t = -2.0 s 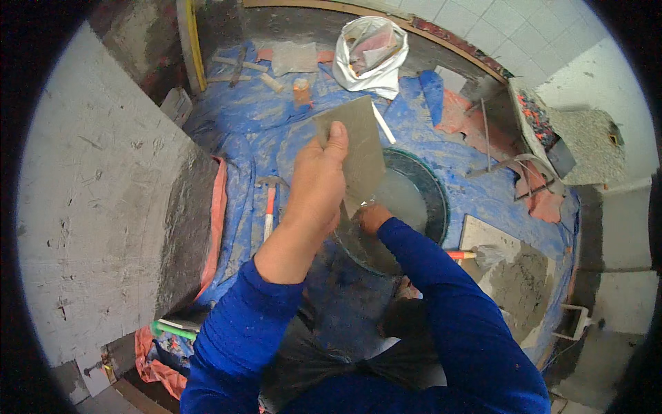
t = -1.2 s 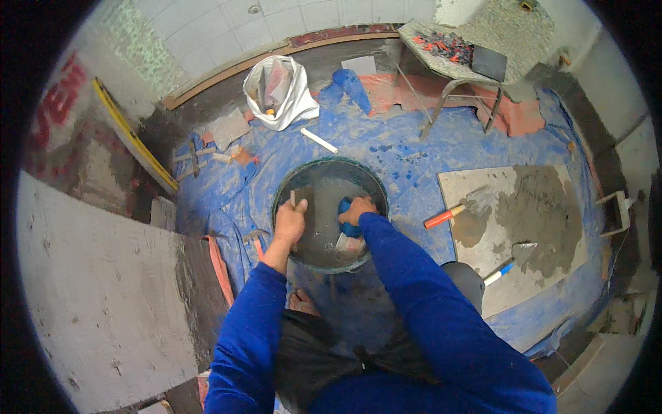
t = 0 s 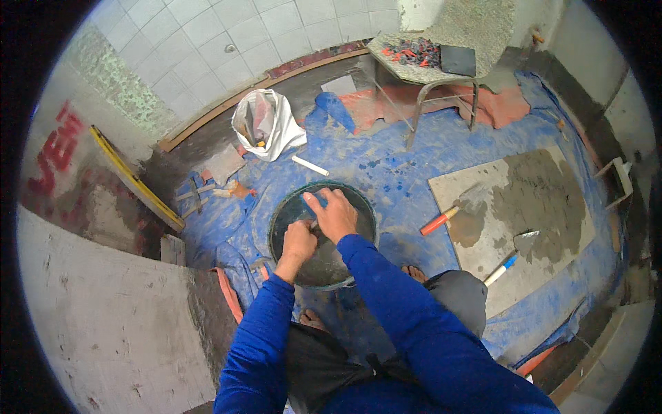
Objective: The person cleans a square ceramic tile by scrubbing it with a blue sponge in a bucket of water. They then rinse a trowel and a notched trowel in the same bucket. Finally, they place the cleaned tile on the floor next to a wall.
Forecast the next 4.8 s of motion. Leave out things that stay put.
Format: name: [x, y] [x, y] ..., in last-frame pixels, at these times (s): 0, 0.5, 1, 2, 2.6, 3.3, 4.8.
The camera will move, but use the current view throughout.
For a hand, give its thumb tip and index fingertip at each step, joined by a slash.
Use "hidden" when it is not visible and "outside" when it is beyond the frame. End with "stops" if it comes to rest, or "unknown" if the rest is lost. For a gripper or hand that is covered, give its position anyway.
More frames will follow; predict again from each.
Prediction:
square ceramic tile: [309, 228] [313, 232] [295, 232] [298, 225] [302, 233] [306, 233] [314, 235]
blue sponge: [338, 218] [341, 210] [302, 223] [312, 216] [327, 224] [329, 205] hidden
left hand: [309, 233]/[314, 226] [301, 241]/[301, 233] [300, 235]/[302, 225] [295, 236]/[293, 223] [296, 241]/[294, 228] [294, 238]/[291, 224] [310, 241]/[300, 233]
right hand: [305, 197]/[319, 195] [330, 210]/[348, 205] [301, 229]/[306, 216] [311, 224]/[316, 214] [331, 231]/[336, 215] [328, 207]/[329, 197] [328, 232]/[329, 222]

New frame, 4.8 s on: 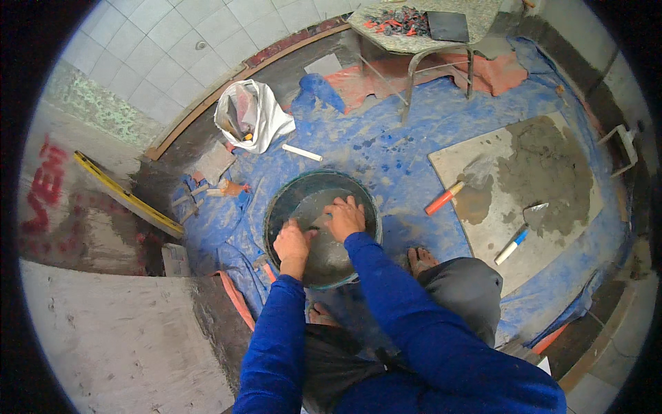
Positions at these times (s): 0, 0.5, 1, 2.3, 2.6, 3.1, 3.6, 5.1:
square ceramic tile: [313, 228] [303, 222] [293, 224] [308, 226] [294, 229] [289, 231] [258, 218] [285, 212]
blue sponge: hidden [325, 200] [302, 226] [328, 210] [342, 202] [326, 197] [339, 219] [321, 248]
left hand: [309, 234]/[298, 227] [301, 232]/[296, 225] [299, 239]/[294, 228] [299, 233]/[300, 225] [285, 239]/[280, 227] [288, 248]/[284, 234] [242, 236]/[241, 224] [278, 217]/[268, 208]
right hand: [327, 223]/[326, 213] [307, 212]/[335, 187] [303, 223]/[303, 214] [323, 204]/[335, 199] [333, 194]/[347, 192] [313, 188]/[328, 183] [328, 212]/[342, 204] [313, 228]/[309, 211]

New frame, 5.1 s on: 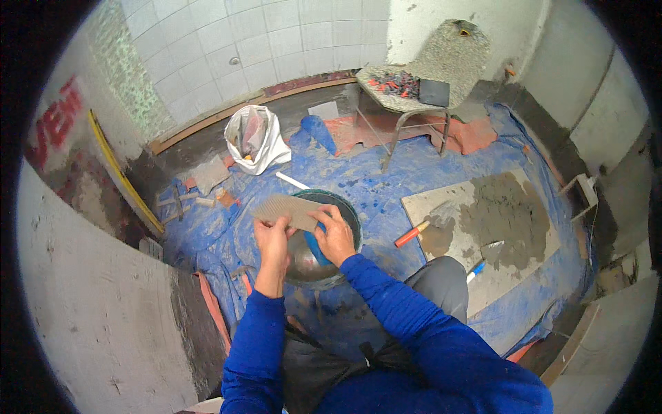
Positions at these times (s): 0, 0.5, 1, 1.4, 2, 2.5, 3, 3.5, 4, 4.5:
square ceramic tile: [292, 212] [398, 165] [537, 347] [451, 394] [447, 396] [471, 369] [467, 372] hidden hidden hidden
blue sponge: [316, 246] [290, 217] [279, 225] [275, 239] [277, 242] [283, 249] [300, 243] hidden hidden hidden
left hand: [286, 214]/[277, 207] [294, 226]/[273, 206] [283, 231]/[265, 212] [280, 246]/[264, 225] [280, 247]/[262, 226] [284, 256]/[270, 228] [296, 247]/[291, 216] [308, 271]/[307, 257] [313, 283]/[295, 260] [311, 277]/[304, 257]
right hand: [311, 229]/[311, 215] [397, 177]/[405, 176] [542, 346]/[541, 354] [452, 393]/[456, 396] [450, 394]/[452, 399] [477, 364]/[475, 366] [475, 370]/[481, 370] [463, 300]/[469, 303] [458, 287]/[474, 287] [481, 272]/[478, 280]

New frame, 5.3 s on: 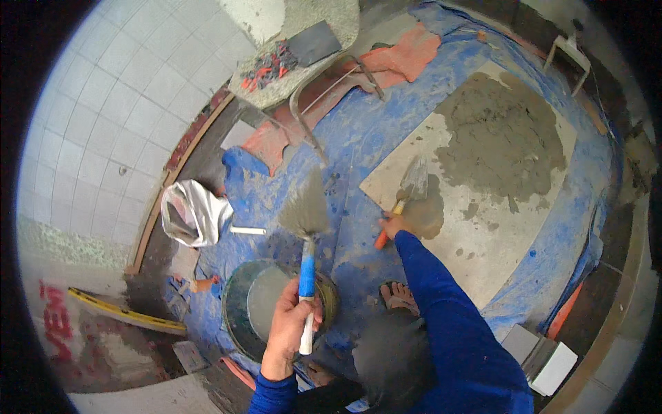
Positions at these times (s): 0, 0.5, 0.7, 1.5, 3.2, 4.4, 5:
trowel with blue and white handle: [308, 254] [396, 220] [464, 205] [460, 221] [434, 224] [449, 221] [263, 300]
trowel with orange handle: [399, 207] [484, 247] [508, 277] [506, 261] [524, 256] [516, 246] [486, 234]
left hand: [314, 301]/[315, 290] [384, 247]/[381, 248] [454, 230]/[447, 234] [449, 250]/[435, 238] [419, 251]/[412, 231] [445, 253]/[443, 249] [273, 319]/[308, 314]
right hand: [376, 222]/[385, 210] [467, 274]/[488, 241] [492, 297]/[508, 265] [502, 281]/[508, 258] [510, 266]/[521, 242] [495, 258]/[502, 234] [482, 233]/[481, 232]

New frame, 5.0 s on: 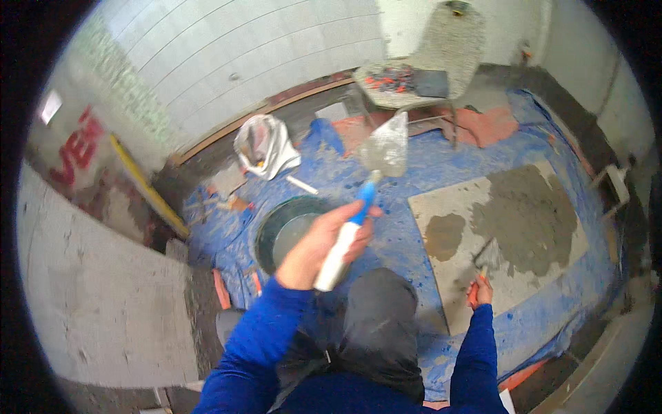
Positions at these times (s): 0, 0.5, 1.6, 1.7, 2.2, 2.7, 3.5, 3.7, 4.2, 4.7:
blue sponge: hidden [304, 268] [302, 228] [296, 227] [291, 231] [310, 222] [308, 220] [308, 216] [289, 218] [287, 236]
trowel with blue and white handle: [368, 188] [275, 252] [312, 246] [317, 245] [307, 251] [278, 233] [302, 249] [283, 235] [267, 225] [261, 233]
trowel with orange handle: [483, 272] hidden hidden [431, 274] stops
left hand: [357, 209]/[377, 219] [276, 248]/[283, 254] [310, 232]/[313, 234] [311, 231]/[316, 232] [309, 234]/[314, 237] [274, 230]/[270, 230] [293, 252]/[292, 245] [263, 216]/[259, 209] [233, 211]/[239, 220] [227, 215]/[235, 226]
right hand: [479, 277]/[479, 276] [386, 221]/[385, 211] [300, 226]/[300, 211] [293, 223]/[295, 211] [285, 223]/[294, 218] [307, 215]/[315, 202] [305, 215]/[311, 208] [306, 211]/[312, 200] [291, 229]/[299, 207] [294, 250]/[287, 235]

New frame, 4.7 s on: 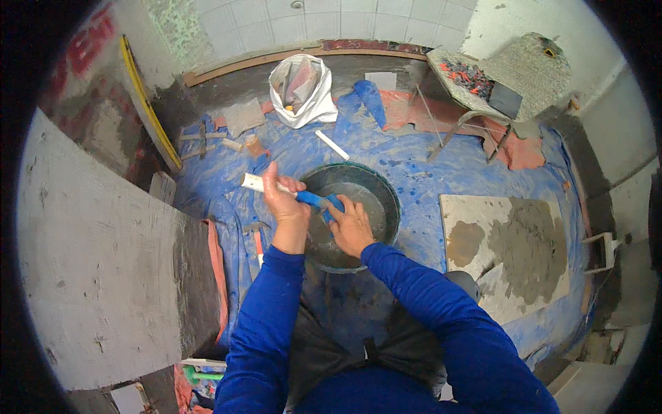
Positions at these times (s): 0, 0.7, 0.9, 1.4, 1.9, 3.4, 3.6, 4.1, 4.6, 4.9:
blue sponge: [333, 207] [352, 227] [350, 223] [351, 208] [346, 200] [359, 198] [341, 201] [362, 207] [338, 212] hidden
trowel with blue and white handle: [312, 200] [325, 212] [331, 216] [301, 207] [302, 206] [310, 205] [304, 205] [297, 197] [317, 197] [324, 177]
left hand: [270, 164]/[278, 181] [311, 180]/[314, 192] [332, 194]/[324, 201] [260, 174]/[267, 182] [252, 177]/[260, 187] [261, 178]/[268, 194] [251, 181]/[260, 198] [251, 166]/[256, 175] [295, 160]/[306, 177] [327, 161]/[330, 177]
right hand: [334, 224]/[329, 205] [354, 231]/[360, 216] [350, 222]/[353, 211] [350, 211]/[362, 193] [349, 213]/[354, 195] [352, 195]/[364, 190] [345, 196]/[355, 190] [360, 199]/[370, 195] [331, 230]/[339, 197] [348, 215]/[350, 191]

